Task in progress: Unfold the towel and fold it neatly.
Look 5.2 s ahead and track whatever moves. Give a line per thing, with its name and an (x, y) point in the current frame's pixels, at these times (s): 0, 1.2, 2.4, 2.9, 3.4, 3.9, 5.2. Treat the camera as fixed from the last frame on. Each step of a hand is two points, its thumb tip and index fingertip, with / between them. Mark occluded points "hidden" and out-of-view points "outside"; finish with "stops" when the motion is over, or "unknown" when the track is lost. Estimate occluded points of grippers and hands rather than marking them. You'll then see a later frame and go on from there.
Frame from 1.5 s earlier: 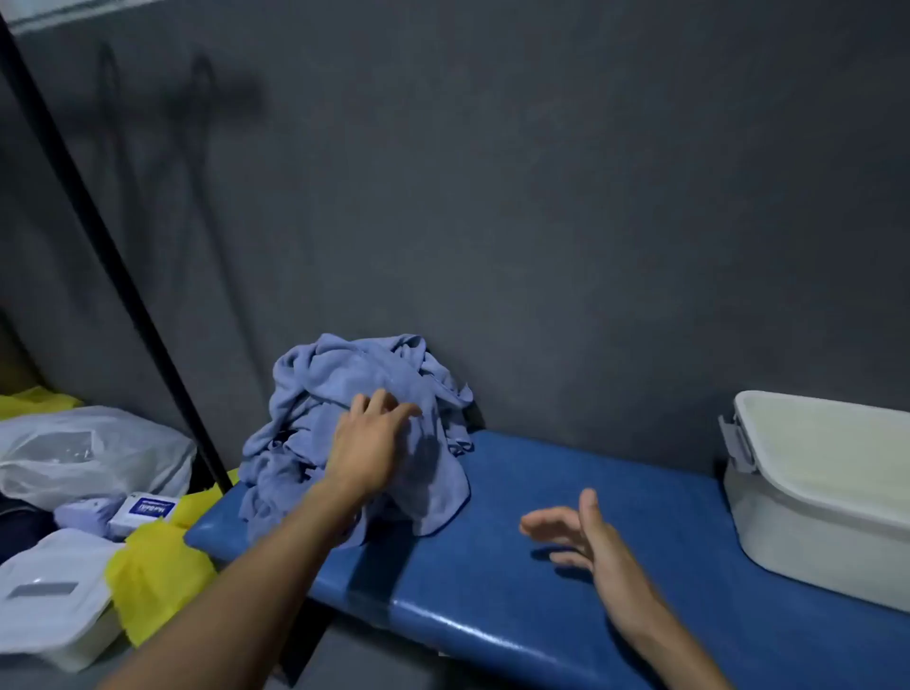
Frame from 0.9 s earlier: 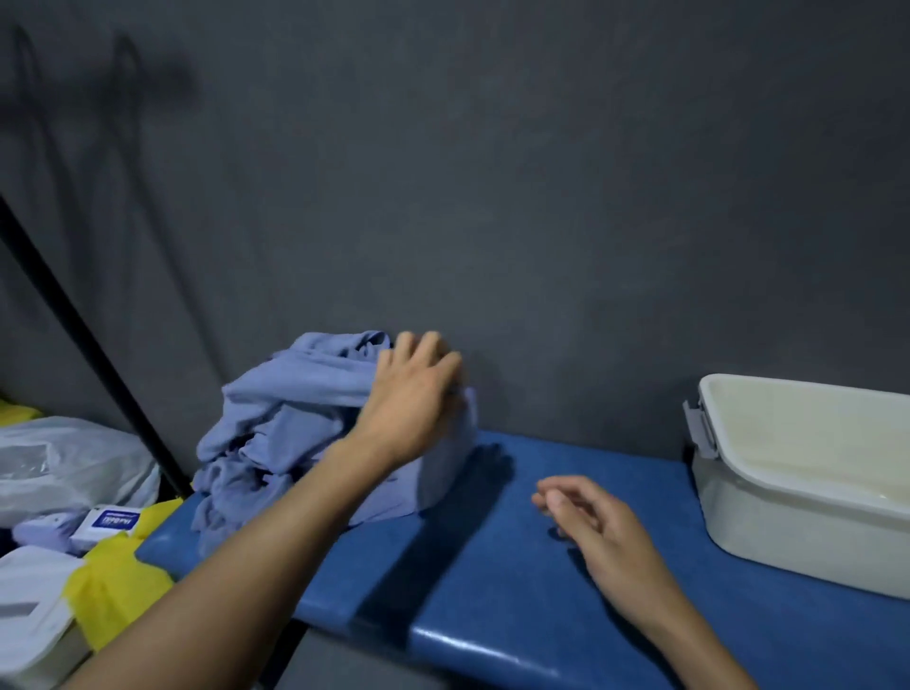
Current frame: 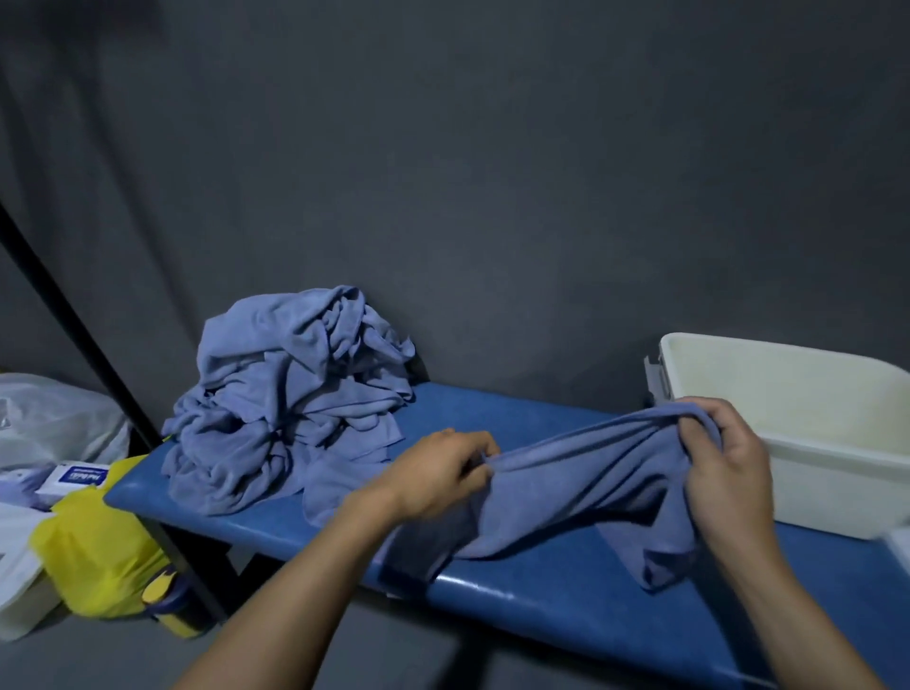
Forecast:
blue towel: (555, 491) (497, 513) (505, 464) (495, 512) (492, 500) (496, 502) (561, 461)
left hand: (491, 464)/(492, 466) (366, 369)/(392, 383) (414, 350)/(404, 393) (486, 399)/(485, 423) (484, 398)/(504, 404) (490, 402)/(507, 405) (464, 463)/(422, 477)
right hand: (685, 424)/(664, 413) (596, 404)/(571, 407) (602, 396)/(605, 366) (531, 445)/(503, 447) (486, 406)/(506, 413) (496, 400)/(506, 387) (698, 304)/(706, 307)

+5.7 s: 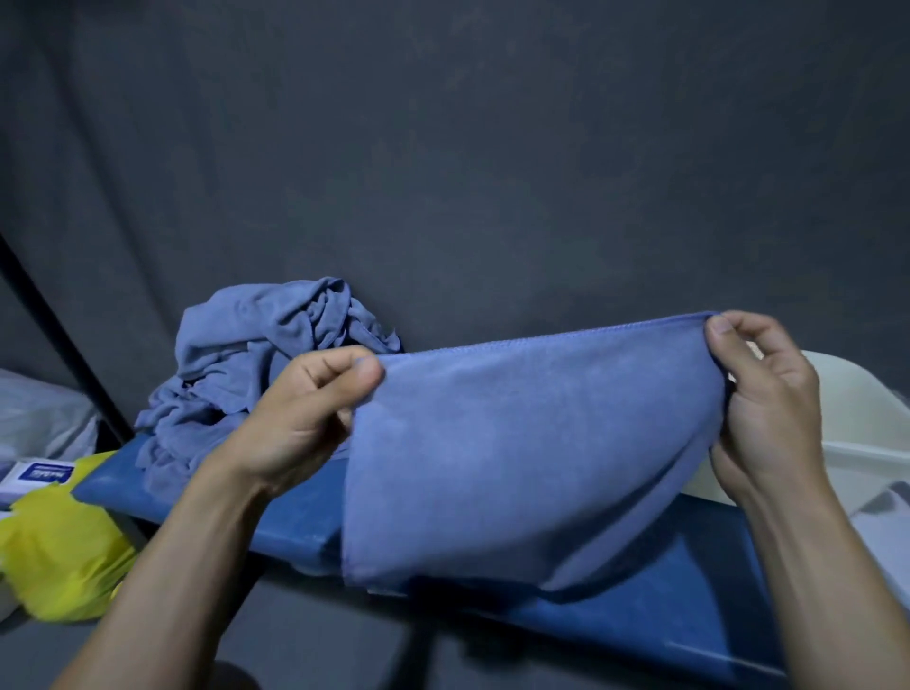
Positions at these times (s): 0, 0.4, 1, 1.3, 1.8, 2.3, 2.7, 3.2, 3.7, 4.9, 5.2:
blue towel: (523, 455) (550, 479) (514, 518) (498, 481) (480, 437) (474, 456) (476, 464) (463, 470) (462, 472) (475, 519) (486, 500)
left hand: (389, 363)/(374, 405) (384, 377)/(375, 384) (369, 365)/(353, 374) (369, 352)/(377, 328) (375, 340)/(385, 337) (378, 444)/(375, 438) (369, 485)/(366, 474) (349, 500)/(352, 485) (340, 484)/(345, 486) (374, 458)/(360, 474) (392, 522)/(381, 520)
right hand: (712, 318)/(720, 328) (705, 360)/(709, 374) (690, 393)/(701, 403) (649, 372)/(649, 373) (594, 358)/(591, 347) (590, 464)/(581, 457) (596, 494)/(583, 492) (566, 543)/(567, 528) (548, 546)/(556, 532) (570, 472)/(580, 480) (544, 395)/(533, 389)

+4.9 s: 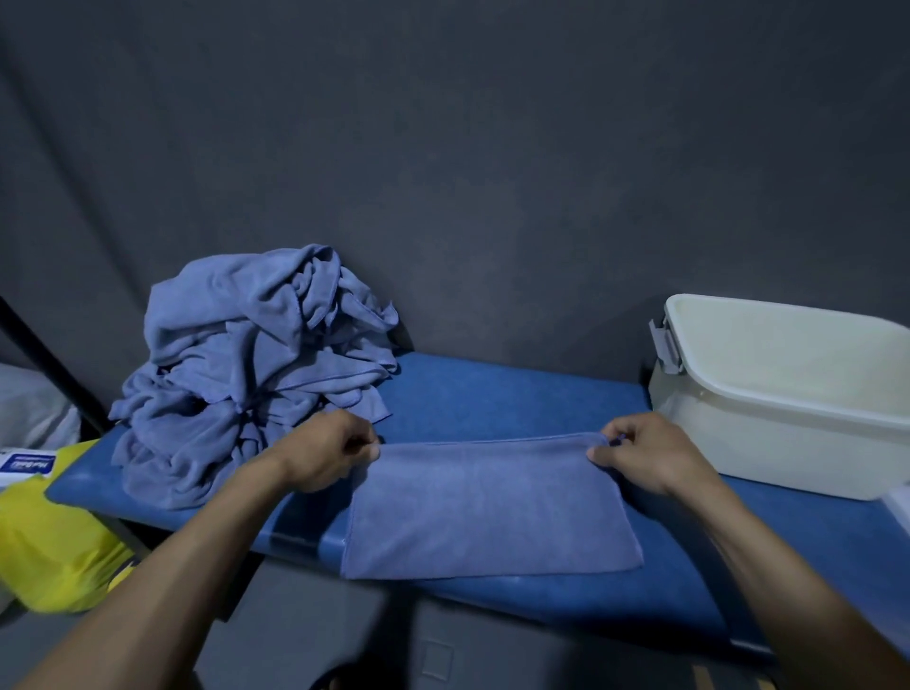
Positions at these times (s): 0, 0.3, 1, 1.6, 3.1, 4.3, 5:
blue towel: (491, 509) (503, 490) (491, 431) (495, 434) (500, 443) (498, 448) (505, 451)
left hand: (377, 446)/(362, 465) (402, 519)/(390, 518) (437, 487)/(430, 522) (435, 503)/(459, 489) (457, 480)/(461, 461) (457, 439)/(426, 459) (460, 462)/(460, 450)
right hand: (592, 455)/(604, 463) (561, 371)/(549, 364) (529, 541)/(496, 487) (534, 506)/(521, 494) (537, 499)/(532, 484) (549, 437)/(575, 467) (556, 477)/(545, 461)

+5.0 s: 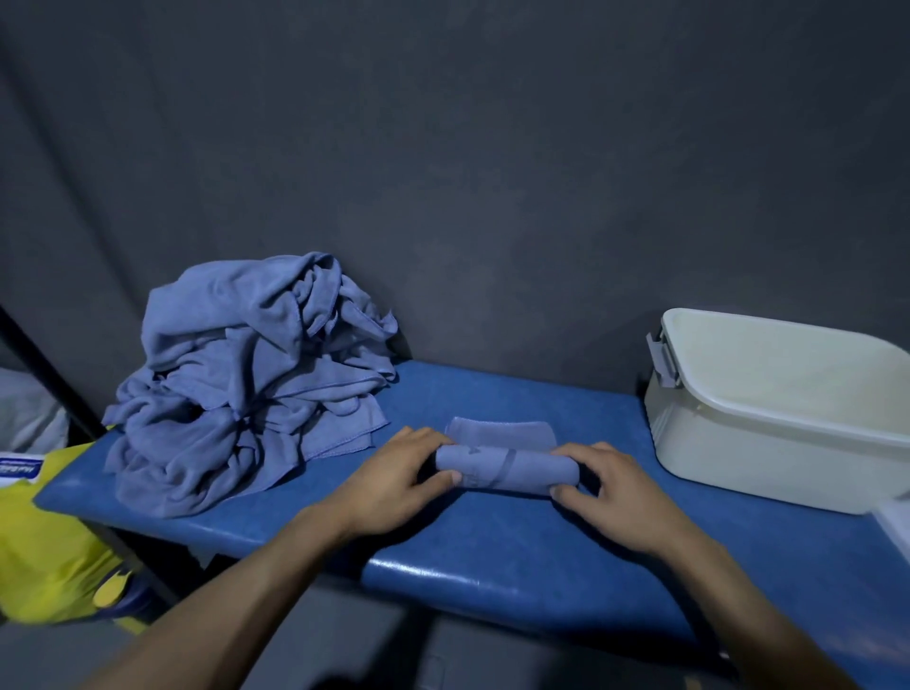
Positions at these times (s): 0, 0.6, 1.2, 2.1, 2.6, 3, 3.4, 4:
blue towel: (505, 462) (507, 464) (518, 471) (633, 482) (777, 382) (784, 337) (712, 391) (696, 400)
left hand: (459, 473)/(460, 460) (466, 434)/(448, 451) (481, 463)/(495, 425) (630, 440)/(626, 439) (754, 285)/(750, 312) (688, 300)/(685, 296) (687, 337)/(677, 318) (691, 339)/(684, 321)
right hand: (555, 489)/(544, 473) (550, 439)/(573, 464) (539, 436)/(565, 440) (641, 459)/(622, 441) (761, 310)/(727, 362) (779, 309)/(761, 343) (716, 386)/(706, 406) (700, 412)/(721, 426)

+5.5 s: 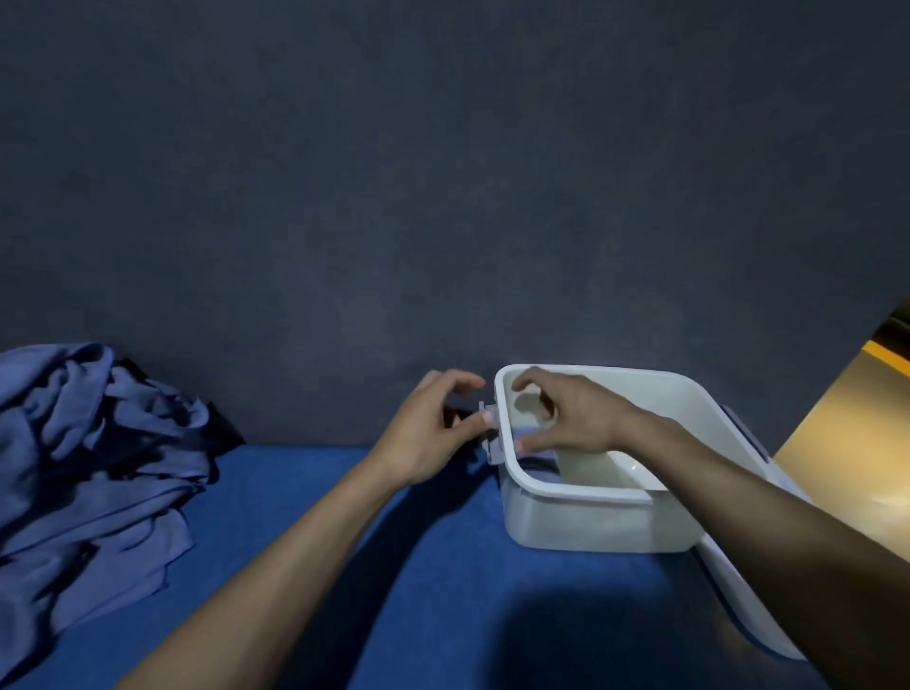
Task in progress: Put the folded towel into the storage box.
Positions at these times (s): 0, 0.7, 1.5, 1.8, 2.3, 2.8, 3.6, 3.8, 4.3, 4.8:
blue towel: hidden outside outside outside (266, 626) (294, 580) outside outside (264, 616) (247, 680)
left hand: (489, 413)/(485, 386) (13, 553)/(2, 536) outside outside (290, 452)/(305, 460) (330, 474)/(336, 471) (310, 567)/(330, 585) (221, 502)/(238, 518) (54, 436)/(79, 457) (212, 486)/(198, 545)
right hand: (519, 452)/(516, 394) (267, 646)/(250, 579) (285, 608)/(282, 544) (300, 545)/(304, 504) (314, 506)/(313, 521) (359, 471)/(331, 473) (322, 529)/(310, 561) (294, 599)/(317, 544) (454, 502)/(452, 525) (355, 549)/(340, 509)

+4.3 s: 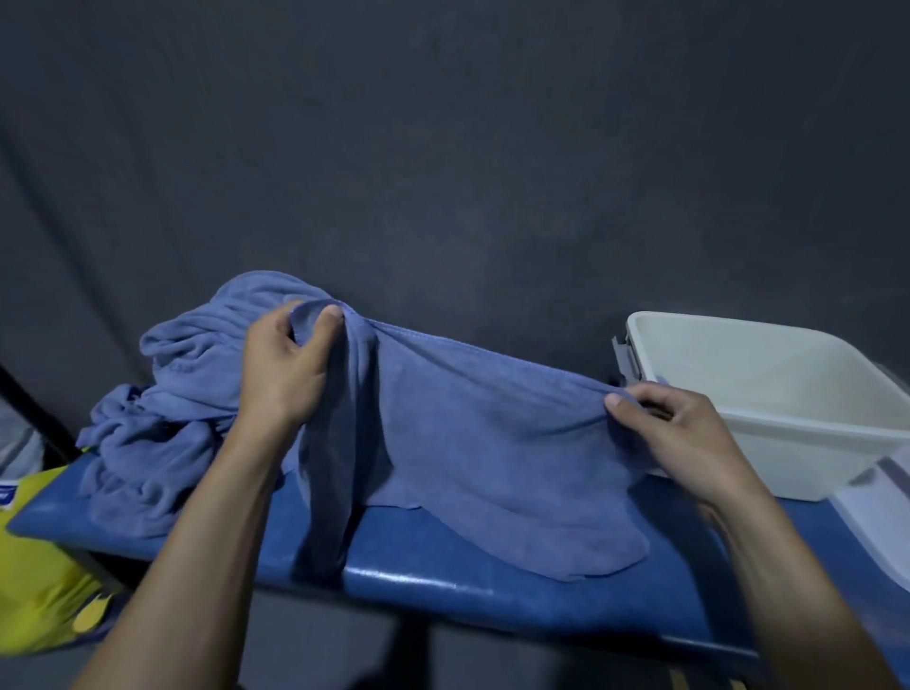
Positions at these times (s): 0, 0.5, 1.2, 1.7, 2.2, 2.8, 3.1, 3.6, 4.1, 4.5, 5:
blue towel: (469, 448) (476, 472) (478, 495) (478, 499) (512, 482) (548, 457) (538, 455) (550, 468) (504, 463) (512, 429) (481, 467)
left hand: (331, 305)/(337, 327) (439, 346)/(420, 394) (473, 382)/(484, 399) (476, 398)/(500, 398) (475, 389)/(496, 399) (483, 449)/(455, 454) (424, 452)/(400, 460) (395, 434)/(358, 464) (352, 381)/(335, 392) (308, 361)/(312, 368) (306, 355)/(283, 356)
right hand: (608, 397)/(606, 415) (549, 399)/(532, 375) (490, 390)/(500, 398) (490, 400)/(489, 391) (532, 328)/(550, 346) (644, 296)/(650, 302) (643, 299)/(646, 308) (698, 283)/(695, 315) (715, 321)/(714, 327) (707, 337)/(688, 335) (702, 351)/(682, 347)

